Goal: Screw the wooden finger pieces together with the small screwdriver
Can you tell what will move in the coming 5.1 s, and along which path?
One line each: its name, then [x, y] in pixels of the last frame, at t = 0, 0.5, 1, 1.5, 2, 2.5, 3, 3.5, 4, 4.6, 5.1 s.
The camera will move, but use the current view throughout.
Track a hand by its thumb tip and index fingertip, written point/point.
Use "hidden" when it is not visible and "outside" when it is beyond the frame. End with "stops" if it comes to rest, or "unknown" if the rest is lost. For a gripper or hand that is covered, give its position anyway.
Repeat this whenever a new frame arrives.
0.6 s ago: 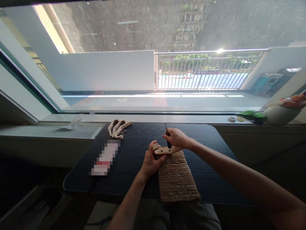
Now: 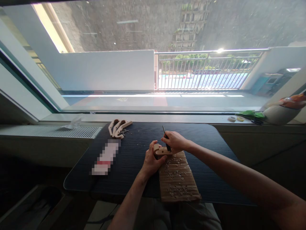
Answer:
small black-handled screwdriver: [166, 137] [178, 138] [177, 144] [174, 144] [174, 144] [174, 144] [173, 146] [171, 147] [172, 146] [172, 146] [173, 143]
right hand: [161, 135]/[165, 137] [185, 141]/[176, 139] [179, 144]/[178, 148] [178, 143]/[178, 149] [177, 143]/[178, 149] [178, 144]/[178, 148] [178, 143]/[177, 147] [173, 143]/[173, 147] [172, 142]/[173, 145] [175, 142]/[174, 146] [175, 142]/[170, 143]

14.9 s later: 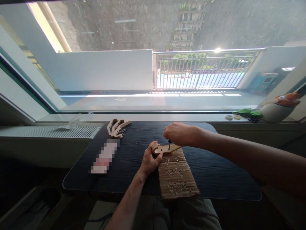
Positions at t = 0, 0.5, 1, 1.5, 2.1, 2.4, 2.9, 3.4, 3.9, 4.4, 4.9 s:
small black-handled screwdriver: [170, 142] [170, 144] [169, 142] [170, 141] [170, 144] [171, 140] [173, 137] [169, 139] [173, 141] [176, 140] [177, 139]
curved wooden finger piece: [169, 149] [169, 149] [169, 148] [169, 149] [170, 150] [172, 152] [170, 151] [169, 150] [169, 150] [175, 147] [175, 147]
left hand: [161, 154]/[157, 142] [161, 154]/[157, 142] [161, 154]/[157, 142] [161, 154]/[157, 142] [163, 152]/[165, 141] [170, 151]/[171, 152] unknown
right hand: [172, 138]/[171, 141] [172, 139]/[173, 141] [172, 140]/[172, 143] [173, 138]/[171, 141] [168, 141]/[164, 139] [172, 139]/[168, 137] [172, 137]/[169, 135] [168, 139]/[166, 130] [179, 140]/[177, 132] [182, 145]/[179, 139] [182, 146]/[179, 140]

